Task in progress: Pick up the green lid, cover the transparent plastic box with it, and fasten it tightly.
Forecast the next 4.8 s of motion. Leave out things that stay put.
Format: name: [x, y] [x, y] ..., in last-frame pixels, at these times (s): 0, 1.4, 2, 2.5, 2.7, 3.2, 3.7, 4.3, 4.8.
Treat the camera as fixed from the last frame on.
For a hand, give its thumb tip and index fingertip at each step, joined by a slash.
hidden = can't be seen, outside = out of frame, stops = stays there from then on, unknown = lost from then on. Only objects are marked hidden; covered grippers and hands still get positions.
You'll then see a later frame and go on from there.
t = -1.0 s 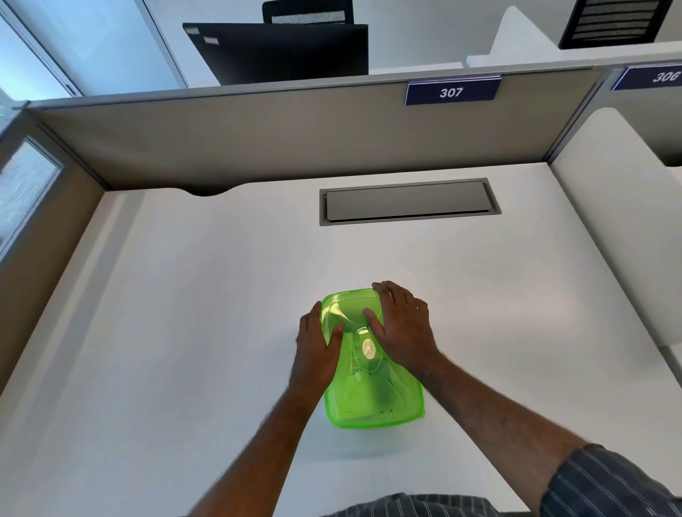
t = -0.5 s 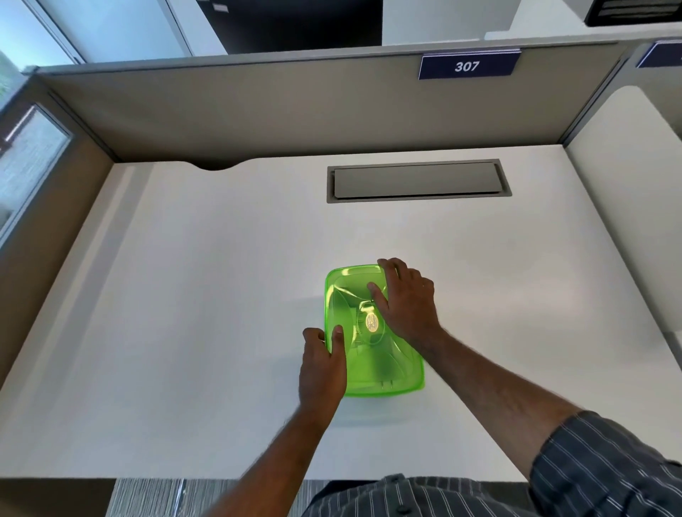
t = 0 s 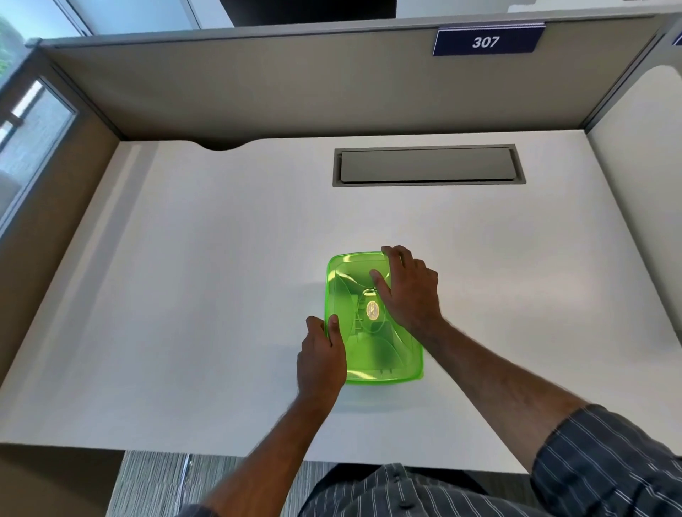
left hand: [331, 318]/[326, 335] [342, 363]/[346, 397] [342, 365]/[347, 399] [342, 343]/[321, 327] [363, 328]/[353, 302] [427, 339]/[422, 334] [431, 335]/[419, 336] [407, 284]/[396, 259] [372, 267]/[355, 256]
right hand: [376, 272]/[389, 252] [378, 272]/[389, 253] [377, 273]/[387, 253] [386, 299]/[409, 266] [397, 327]/[415, 313] [405, 369]/[419, 390] [405, 369]/[416, 392] [407, 368]/[410, 391] [428, 359]/[429, 376]

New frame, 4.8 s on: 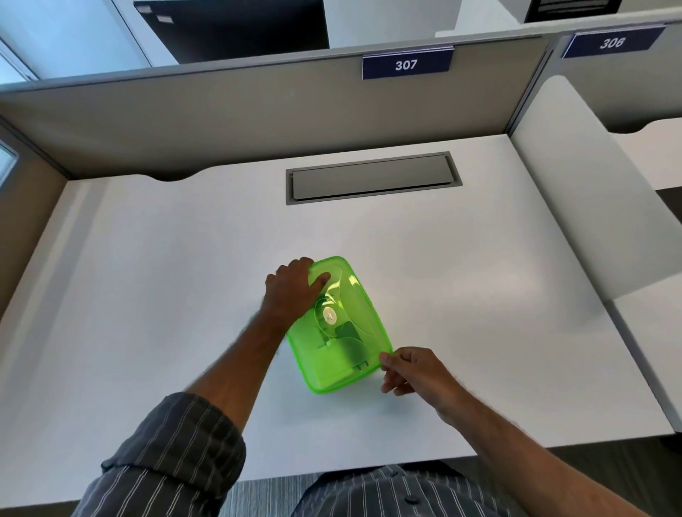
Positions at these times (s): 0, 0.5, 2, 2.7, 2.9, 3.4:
clear plastic box with green lid: [336, 325] [343, 332] [339, 238] [337, 209] [335, 203] [336, 201]
left hand: [324, 275]/[308, 267] [304, 305]/[285, 306] [299, 227]/[281, 240] [301, 200]/[283, 212] [300, 194]/[284, 206] [297, 194]/[285, 204]
right hand: [382, 355]/[386, 372] [403, 324]/[405, 323] [382, 216]/[379, 210] [378, 197]/[376, 188] [377, 191]/[378, 184] [379, 188]/[376, 181]

